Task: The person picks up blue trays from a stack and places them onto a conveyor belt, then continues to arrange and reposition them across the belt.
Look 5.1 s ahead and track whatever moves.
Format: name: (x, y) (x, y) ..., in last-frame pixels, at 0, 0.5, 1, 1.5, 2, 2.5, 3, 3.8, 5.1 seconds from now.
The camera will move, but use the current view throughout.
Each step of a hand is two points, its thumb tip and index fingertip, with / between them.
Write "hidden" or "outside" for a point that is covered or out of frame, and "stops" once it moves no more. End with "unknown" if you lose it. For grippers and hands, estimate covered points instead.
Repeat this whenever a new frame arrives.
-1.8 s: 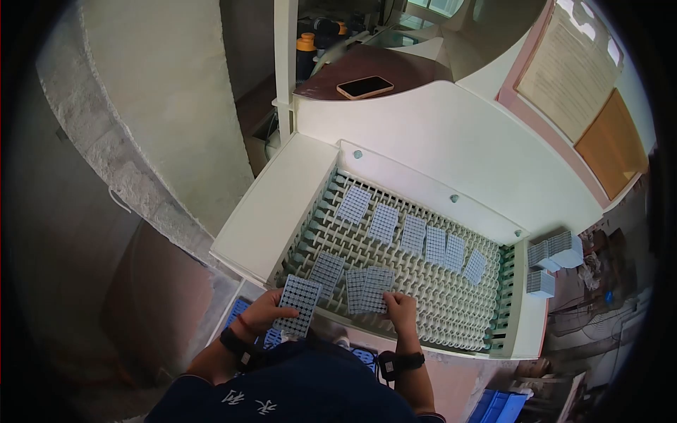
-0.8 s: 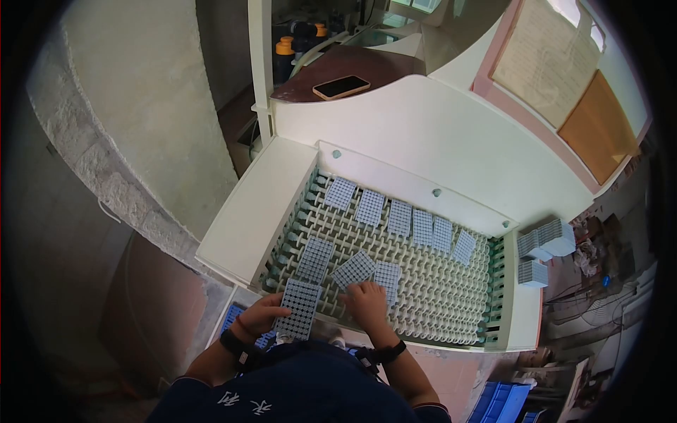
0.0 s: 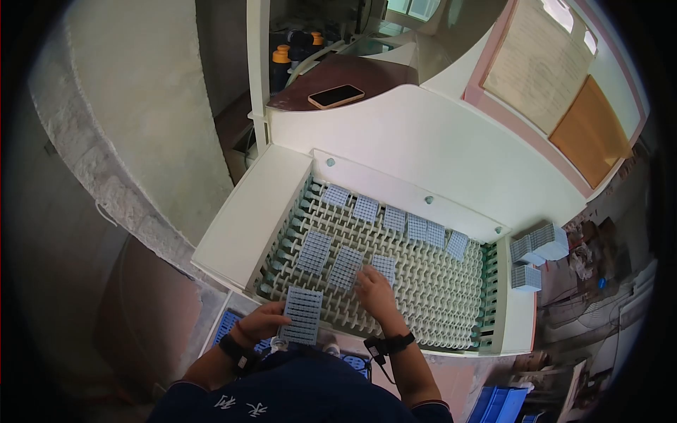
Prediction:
stack of blue trays: (301, 315) (340, 301) (361, 302) (386, 301) (387, 300) (373, 304) (330, 300) hidden hidden
blue perforated tray: hidden hidden (414, 280) (421, 257) stops
blue perforated tray: hidden hidden (431, 287) (437, 282) (439, 264) stops
blue perforated tray: hidden hidden hidden hidden hidden (468, 274) (465, 256) stops
blue perforated tray: hidden hidden hidden hidden hidden hidden hidden (287, 275) (318, 260)
blue perforated tray: hidden hidden hidden hidden hidden hidden hidden (317, 287) (322, 266)
blue perforated tray: hidden hidden hidden hidden hidden hidden hidden (360, 298) (378, 237)
left hand: (289, 319)/(303, 307) (338, 309)/(345, 298) (352, 306)/(363, 298) (383, 305)/(387, 297) (386, 305)/(389, 297) (363, 307)/(373, 302) (320, 296)/(328, 298) (311, 291)/(303, 264) (333, 293)/(331, 263)
right hand: (356, 289)/(359, 273) (361, 312)/(359, 313) (441, 290)/(440, 297) (429, 300)/(441, 286) (405, 307)/(402, 311) (447, 288)/(454, 286) (345, 309)/(344, 313) (371, 306)/(372, 312) (427, 319)/(436, 281)

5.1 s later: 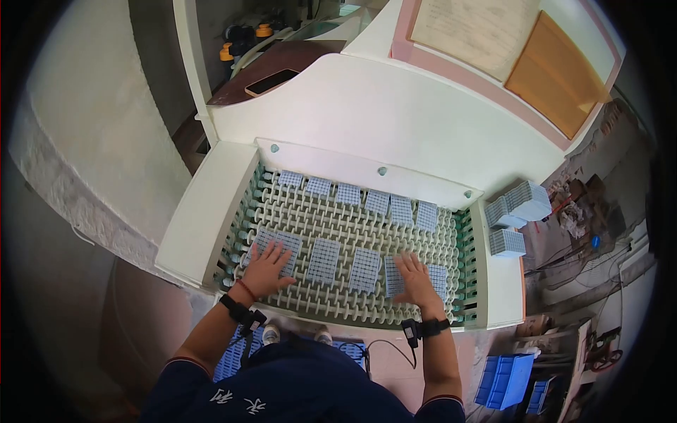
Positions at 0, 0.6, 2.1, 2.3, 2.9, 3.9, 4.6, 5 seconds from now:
stack of blue trays: (507, 242) (507, 242) (507, 242) (507, 242) (507, 242) (483, 260) (235, 247) (197, 239)
blue perforated tray: (261, 247) (280, 190) stops
blue perforated tray: (285, 254) (297, 244) (306, 202) stops
blue perforated tray: (399, 277) (401, 269) (400, 223) stops
blue perforated tray: (434, 282) (419, 275) (433, 231) stops
blue perforated tray: hidden hidden (254, 282) (253, 281) (255, 269) (264, 233) stops
blue perforated tray: hidden hidden (339, 297) (288, 286) (297, 216) stops
left hand: (291, 280)/(285, 249) (321, 279)/(316, 249) (252, 317)/(254, 295) (252, 313)/(253, 292) (269, 307)/(268, 286) (488, 256)/(486, 258) (213, 248)/(226, 237) (174, 227)/(187, 228)
right hand: (397, 298)/(400, 257) (402, 298)/(414, 253) (334, 319)/(340, 300) (289, 312)/(290, 292) (521, 256)/(519, 262) (501, 246)/(498, 256) (419, 296)/(417, 289) (213, 269)/(214, 224)

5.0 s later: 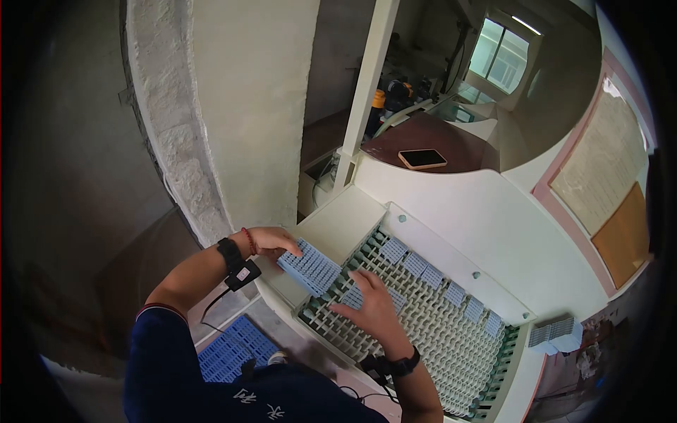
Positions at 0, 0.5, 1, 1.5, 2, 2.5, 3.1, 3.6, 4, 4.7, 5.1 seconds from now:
small stack of blue trays: hidden hidden (369, 298) (378, 336) (355, 331) (348, 328) (337, 330) (356, 340) (352, 344) (318, 342) (319, 337)
blue perforated tray: hidden hidden hidden hidden (442, 330) (437, 317) (445, 294) stops
blue perforated tray: hidden hidden hidden hidden hidden hidden hidden (489, 349) (488, 332) stops
left hand: (300, 250)/(305, 254) (263, 253)/(266, 232) (338, 335)/(354, 314) (379, 341)/(383, 327) (357, 335)/(360, 324) (350, 334)/(355, 322) (338, 337)/(343, 323) (349, 346)/(359, 333) (344, 350)/(352, 338) (313, 345)/(321, 337) (311, 337)/(324, 329)
right hand: (334, 309)/(354, 272) (308, 280)/(325, 246) (360, 318)/(385, 300) (397, 349)/(394, 350) (433, 339)/(431, 343) (416, 335)/(436, 301) (452, 350)/(473, 310) (467, 364)/(489, 335) (376, 357)/(373, 359) (348, 347)/(344, 351) (390, 350)/(387, 355)

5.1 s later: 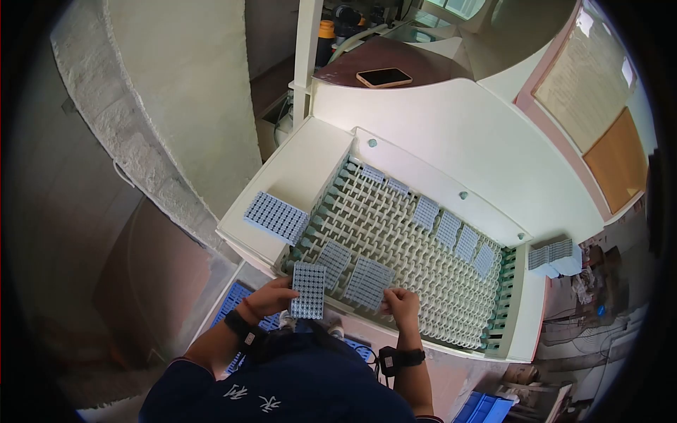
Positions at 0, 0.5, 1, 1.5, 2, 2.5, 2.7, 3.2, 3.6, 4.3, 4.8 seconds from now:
small stack of blue trays: (308, 291) (350, 298) (353, 296) (365, 301) (357, 302) (307, 300) (308, 299) (311, 286) (350, 295) (372, 301) (360, 297)
blue perforated tray: (362, 281) (387, 253) stops
blue perforated tray: (376, 287) (416, 268) stops
blue perforated tray: hidden (379, 301) (459, 236) stops
blue perforated tray: hidden hidden (458, 305) (468, 295) (469, 274) stops
blue perforated tray: hidden hidden hidden (472, 298) (486, 287) stops
blue perforated tray: hidden hidden hidden hidden hidden (346, 279) (344, 254) stops
blue perforated tray: hidden hidden hidden hidden hidden hidden hidden (367, 282) (391, 257) stops
blue perforated tray: hidden hidden hidden hidden hidden hidden hidden (375, 285) (422, 274) stops
left hand: (299, 293)/(311, 281) (349, 303)/(356, 290) (346, 302)/(358, 289) (354, 303)/(368, 292) (353, 308)/(361, 295) (295, 305)/(312, 291) (298, 304)/(310, 290) (309, 292)/(316, 279) (346, 306)/(353, 290) (369, 309)/(377, 295) (353, 301)/(364, 289)
right hand: (387, 289)/(385, 296) (381, 305)/(378, 306) (462, 312)/(466, 313) (469, 306)/(464, 307) (402, 310)/(403, 304) (353, 285)/(351, 291) (342, 281)/(340, 286) (384, 290)/(383, 295) (377, 309)/(376, 305) (385, 314)/(384, 315) (478, 318)/(477, 320)

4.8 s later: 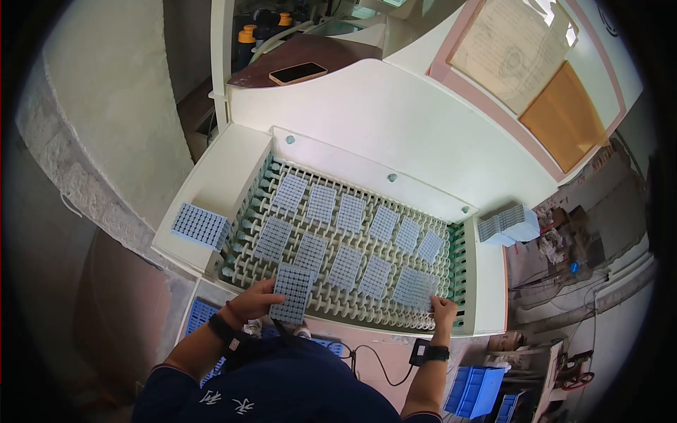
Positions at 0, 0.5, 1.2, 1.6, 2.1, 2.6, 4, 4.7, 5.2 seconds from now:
small stack of blue trays: (291, 294) (286, 298) (241, 298) (244, 289) (285, 290) (297, 290) (297, 285) (253, 297) (258, 296)
blue perforated tray: (409, 287) (392, 265) stops
blue perforated tray: (424, 291) (414, 277) stops
blue perforated tray: hidden hidden hidden (285, 284) (310, 225) stops
blue perforated tray: hidden hidden hidden (295, 285) (352, 203) stops
blue perforated tray: hidden hidden hidden hidden hidden (375, 285) (373, 246) stops
blue perforated tray: hidden hidden hidden hidden hidden hidden (428, 279) (424, 231) (424, 231)
blue perforated tray: hidden hidden hidden hidden hidden hidden hidden (314, 290) (268, 250)
left hand: (284, 298)/(294, 285) (280, 304)/(288, 291) (232, 308)/(240, 294) (241, 296)/(247, 287) (277, 297)/(285, 287) (288, 297)/(299, 287) (292, 290)/(302, 284) (241, 305)/(254, 297) (250, 302)/(256, 294)
right hand: (432, 298)/(432, 301) (312, 307)/(310, 304) (273, 288)/(273, 294) (312, 286)/(314, 292) (306, 306)/(306, 303) (376, 295)/(386, 290) (433, 289)/(428, 293) (325, 301)/(324, 304) (278, 295)/(278, 300)

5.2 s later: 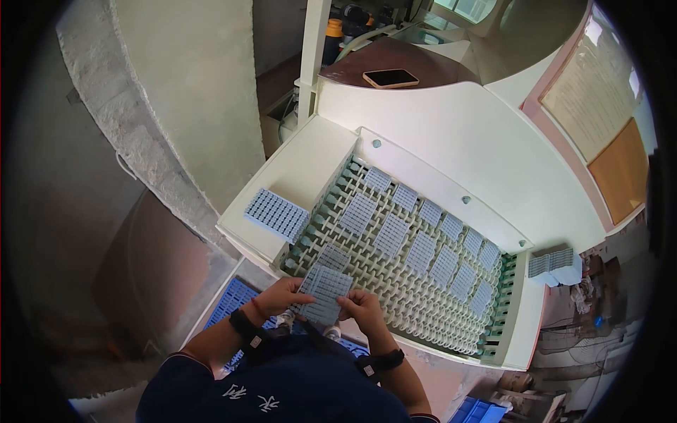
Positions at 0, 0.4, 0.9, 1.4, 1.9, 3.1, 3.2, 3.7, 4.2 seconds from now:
small stack of blue trays: (322, 294) (312, 278) (328, 284) hidden hidden hidden hidden hidden hidden
small stack of blue trays: hidden hidden hidden hidden hidden (347, 264) (348, 272) (324, 291) (301, 302)
blue perforated tray: hidden (372, 287) (393, 262) stops
blue perforated tray: hidden (387, 292) (429, 273) stops
blue perforated tray: hidden hidden (433, 305) (452, 282) stops
blue perforated tray: hidden hidden (443, 309) (471, 290) stops
blue perforated tray: hidden hidden hidden (395, 298) (478, 318) (482, 294) stops
blue perforated tray: hidden hidden hidden hidden hidden hidden hidden (388, 290) (340, 255)
left hand: (312, 299)/(320, 292) (314, 284)/(317, 281) (320, 283)/(330, 284) (365, 299)/(374, 302) (349, 292)/(358, 295) (335, 290)/(348, 268) (344, 286)/(354, 268) (317, 295)/(330, 286) (287, 302)/(304, 296)
right hand: (342, 296)/(340, 302) (388, 295)/(388, 303) (449, 310)/(447, 315) (384, 321)/(382, 315) (475, 330)/(484, 329) (340, 291)/(370, 269) (341, 299)/(373, 278) (397, 301)/(391, 303) (365, 287)/(362, 291)

